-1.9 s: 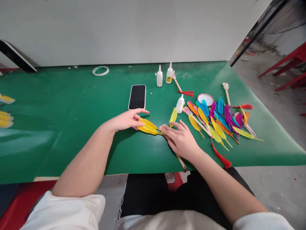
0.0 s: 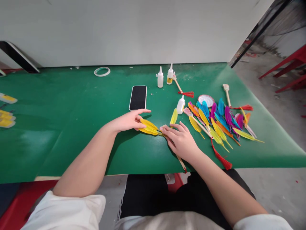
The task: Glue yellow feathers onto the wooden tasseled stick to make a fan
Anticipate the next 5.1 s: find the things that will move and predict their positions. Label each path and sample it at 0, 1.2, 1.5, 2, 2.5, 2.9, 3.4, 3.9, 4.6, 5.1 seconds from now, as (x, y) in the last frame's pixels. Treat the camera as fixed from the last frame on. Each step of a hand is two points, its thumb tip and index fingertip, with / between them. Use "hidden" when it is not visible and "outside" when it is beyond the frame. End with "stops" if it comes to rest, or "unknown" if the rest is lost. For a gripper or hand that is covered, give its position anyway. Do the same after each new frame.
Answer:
wooden tasseled stick with yellow feathers (fan): (164, 134) (165, 135) (168, 129) (167, 125) (175, 135) (175, 135) (175, 134) (174, 134) stops
left hand: (147, 127)/(151, 112) (147, 123)/(151, 112) (131, 100)/(137, 98) (172, 122)/(172, 130) (177, 138)/(177, 141) (178, 138)/(179, 138) (177, 136)/(177, 138) (177, 136)/(176, 139) (176, 133)/(176, 138) (175, 134)/(175, 139)
right hand: (168, 137)/(161, 130) (168, 139)/(174, 142) (170, 134)/(175, 142) (180, 128)/(184, 136) (179, 125)/(180, 128) (180, 125)/(179, 126) (182, 123)/(181, 123) (177, 123)/(178, 126) (175, 125)/(177, 127) (174, 127)/(175, 127)

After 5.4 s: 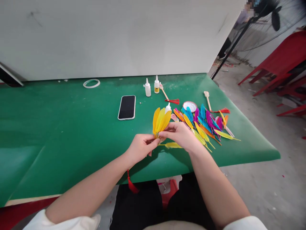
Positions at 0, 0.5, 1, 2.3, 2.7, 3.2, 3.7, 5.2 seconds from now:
wooden tasseled stick with yellow feathers (fan): (158, 139) (158, 139) (158, 139) (157, 139) (157, 139) (158, 140) (145, 127) (155, 134)
left hand: (160, 139)/(159, 147) (162, 139)/(162, 142) (162, 139)/(161, 143) (161, 138)/(159, 148) (162, 139)/(162, 143) (163, 139)/(164, 140) (144, 121)/(147, 118) (147, 125)/(133, 110)
right hand: (159, 134)/(158, 133) (159, 136)/(158, 134) (159, 136)/(158, 135) (160, 132)/(160, 134) (160, 132)/(160, 134) (161, 130)/(161, 131) (152, 136)/(153, 133) (150, 129)/(151, 133)

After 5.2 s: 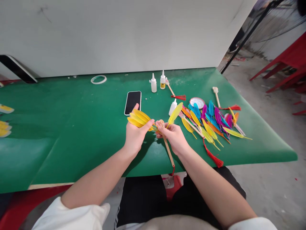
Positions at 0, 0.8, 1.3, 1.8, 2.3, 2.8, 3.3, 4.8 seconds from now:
wooden tasseled stick with yellow feathers (fan): (162, 130) (163, 130) (163, 129) (163, 130) (163, 130) (162, 130) (166, 130) (165, 138)
bare wooden stick with red tassel: (192, 126) (192, 126) (192, 126) (192, 126) (192, 126) (192, 126) (192, 126) (213, 121)
left hand: (154, 120)/(140, 105) (148, 116)/(136, 104) (149, 115)/(136, 101) (148, 116)/(137, 103) (149, 116)/(140, 105) (142, 111)/(137, 104) (158, 146)/(166, 143) (172, 164)/(184, 164)
right hand: (157, 125)/(157, 128) (158, 126)/(159, 128) (159, 125)/(159, 128) (158, 125)/(159, 130) (159, 125)/(160, 130) (158, 126)/(159, 131) (162, 125)/(164, 129) (223, 128)/(221, 124)

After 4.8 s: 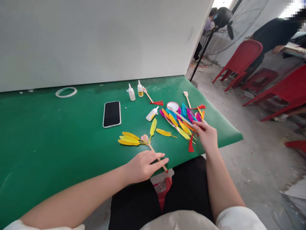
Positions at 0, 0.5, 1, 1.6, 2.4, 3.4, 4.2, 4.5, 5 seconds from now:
bare wooden stick with red tassel: (186, 121) (193, 119) stops
golden yellow feather: (164, 133) (164, 133) (164, 133) (164, 133) (164, 133) (164, 133) (161, 133) (163, 132) (156, 121)
pale yellow feather: (184, 133) (184, 133) (185, 130) (187, 127) (181, 123) (144, 123) (141, 118) stops
right hand: (194, 125)/(192, 122) (194, 131)/(196, 131) (194, 135)/(193, 137) (196, 125)/(197, 129) (184, 130)/(186, 132) (183, 130)/(184, 129) (167, 135)/(166, 131) (169, 133)/(169, 134) (160, 125)/(163, 125)

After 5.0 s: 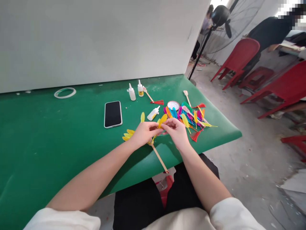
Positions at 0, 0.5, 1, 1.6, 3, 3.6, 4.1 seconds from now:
golden yellow feather: (163, 120) (160, 120) (159, 120) (157, 120) (154, 115) (152, 117) (141, 117)
pale yellow feather: (185, 121) (190, 118) (202, 107) (187, 116) stops
golden yellow feather: hidden hidden hidden hidden (209, 114) (173, 127) (155, 126)
left hand: (163, 130)/(163, 131) (160, 128)/(160, 129) (159, 127)/(158, 128) (158, 126)/(157, 128) (156, 122)/(154, 118) (153, 120)/(151, 115) (156, 127)/(157, 119)
right hand: (162, 124)/(164, 124) (191, 120)/(191, 117) (201, 110)/(200, 109) (190, 120)/(192, 113) (211, 111)/(215, 103) (174, 120)/(171, 106) (154, 120)/(149, 110)

